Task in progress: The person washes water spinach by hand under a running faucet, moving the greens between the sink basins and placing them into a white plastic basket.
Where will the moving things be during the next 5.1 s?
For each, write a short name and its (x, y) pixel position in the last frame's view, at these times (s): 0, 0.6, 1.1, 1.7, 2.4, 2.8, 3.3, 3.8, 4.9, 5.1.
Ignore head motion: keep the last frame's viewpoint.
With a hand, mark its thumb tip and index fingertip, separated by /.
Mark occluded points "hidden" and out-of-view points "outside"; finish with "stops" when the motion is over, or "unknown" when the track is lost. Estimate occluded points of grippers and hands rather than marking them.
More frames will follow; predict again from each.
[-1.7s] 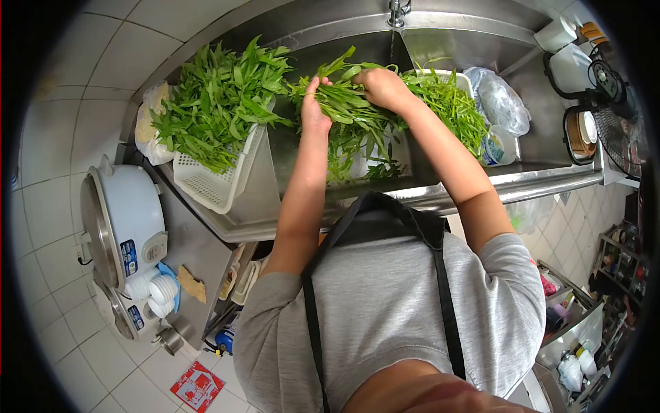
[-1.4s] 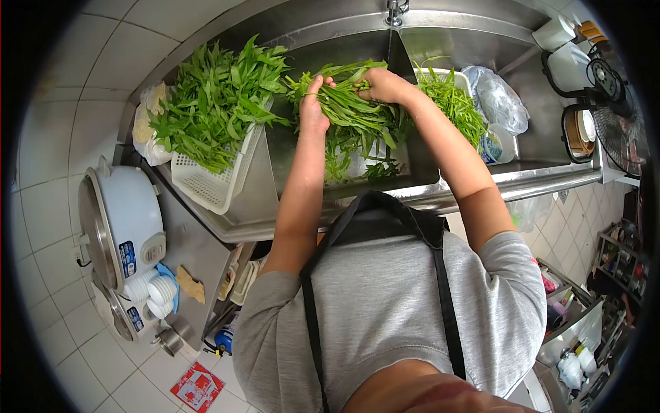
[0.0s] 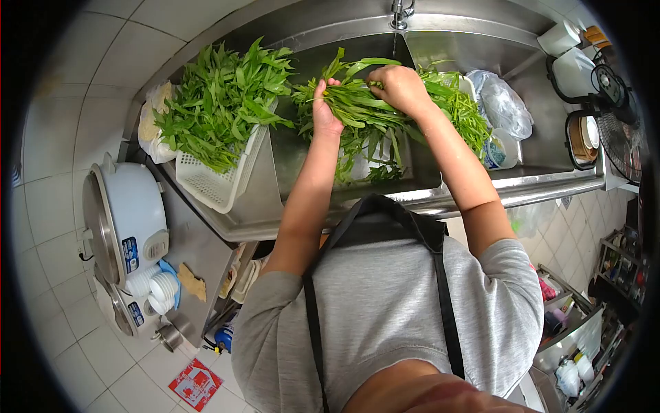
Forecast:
large bunch of water spinach: (353, 102) (367, 105) (380, 114) (380, 96) (360, 98) (353, 98) (440, 81) (402, 85) (362, 102) (362, 101)
small bunch of leafy water spinach sprigs: (406, 114) (426, 84) (431, 113) (455, 113) (408, 97) (414, 101) (483, 93) (486, 86) (411, 94) (406, 93)
left hand: (320, 78)/(328, 80) (348, 71)/(357, 72) (383, 74)/(385, 81) (407, 57)/(402, 56) (366, 64)/(362, 66) (356, 62)/(354, 65) (459, 55)/(452, 53) (390, 36)/(401, 40) (356, 56)/(359, 63) (361, 56)/(364, 66)
right hand: (373, 86)/(370, 79) (405, 54)/(405, 44) (404, 92)/(398, 83) (430, 91)/(432, 91) (380, 75)/(379, 67) (390, 77)/(389, 63) (468, 53)/(465, 49) (483, 56)/(489, 54) (383, 63)/(385, 57) (387, 54)/(386, 55)

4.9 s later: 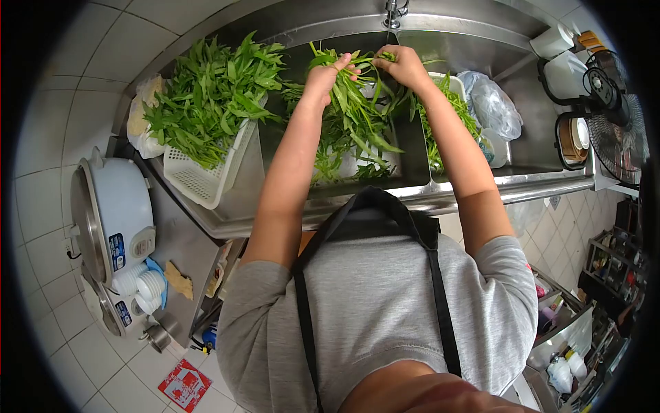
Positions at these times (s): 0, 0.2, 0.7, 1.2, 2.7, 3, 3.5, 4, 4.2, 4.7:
large bunch of water spinach: (353, 98) (353, 97) (362, 93) (370, 95) (360, 91) (363, 91) (380, 90) (371, 92) (364, 91) (372, 81)
small bunch of leafy water spinach sprigs: (402, 91) (396, 90) (418, 89) (463, 82) (405, 91) (413, 79) (443, 80) (451, 92) (468, 91) (465, 107)
left hand: (348, 52)/(350, 60) (353, 52)/(356, 62) (359, 51)/(361, 58) (359, 48)/(372, 47) (373, 54)/(370, 53) (362, 54)/(360, 52) (377, 44)/(379, 42) (400, 73)/(400, 69) (393, 76)/(394, 76) (385, 45)/(389, 47)
right hand: (375, 60)/(377, 54) (380, 51)/(378, 52) (375, 61)/(377, 47) (437, 71)/(441, 51) (384, 63)/(383, 60) (431, 32)/(427, 32) (391, 67)/(394, 54) (431, 55)/(431, 51) (448, 54)/(449, 50) (435, 74)/(440, 67)

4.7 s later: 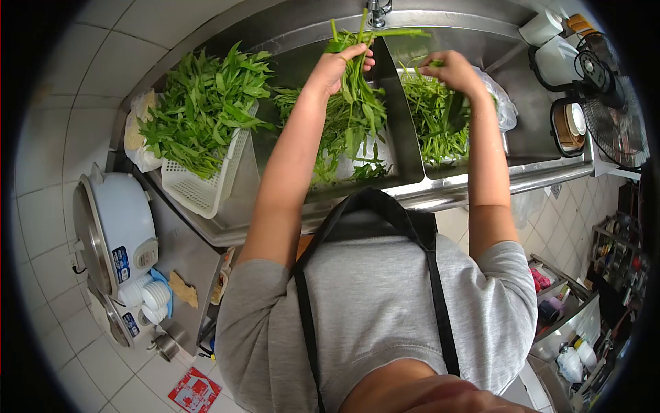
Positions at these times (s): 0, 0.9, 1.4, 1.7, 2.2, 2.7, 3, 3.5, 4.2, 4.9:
large bunch of water spinach: (357, 83) (356, 96) (335, 91) (336, 90) (337, 91) (324, 81) (324, 92) (328, 90) (322, 70) (326, 65)
small bunch of leafy water spinach sprigs: (454, 101) (434, 94) (437, 102) (384, 107) (392, 83) (375, 109) (369, 107) (374, 100) (372, 110) (366, 102)
left hand: (366, 45)/(371, 47) (382, 75)/(389, 74) (328, 50)/(330, 47) (319, 50)/(324, 47) (312, 54)/(316, 53) (295, 53)/(303, 51) (313, 64)/(319, 68) (318, 62)/(321, 68) (284, 60)/(296, 55) (290, 62)/(304, 55)
right hand: (420, 70)/(425, 62) (404, 66)/(402, 61) (415, 69)/(418, 62) (362, 81)/(363, 77) (399, 39)/(396, 40) (346, 86)/(347, 81) (354, 76)/(356, 69) (359, 60)/(357, 66) (355, 81)/(355, 75) (351, 70)/(353, 63)

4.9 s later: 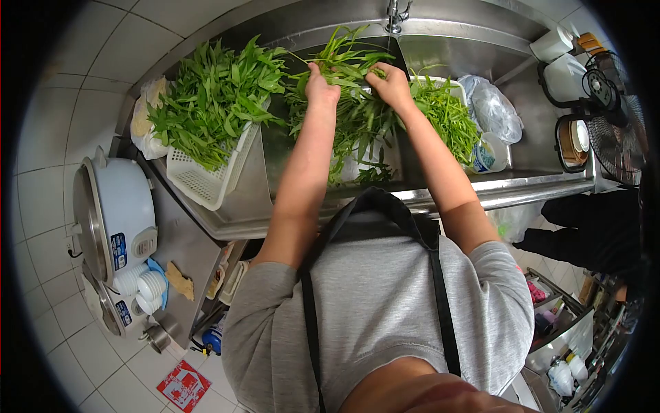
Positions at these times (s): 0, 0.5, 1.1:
small bunch of leafy water spinach sprigs: (379, 105) (411, 88) (418, 100)
left hand: (307, 60)/(321, 55) (299, 61)/(314, 52) (320, 54)/(340, 47)
right hand: (367, 72)/(370, 66) (442, 58)/(437, 56) (389, 69)/(387, 60)

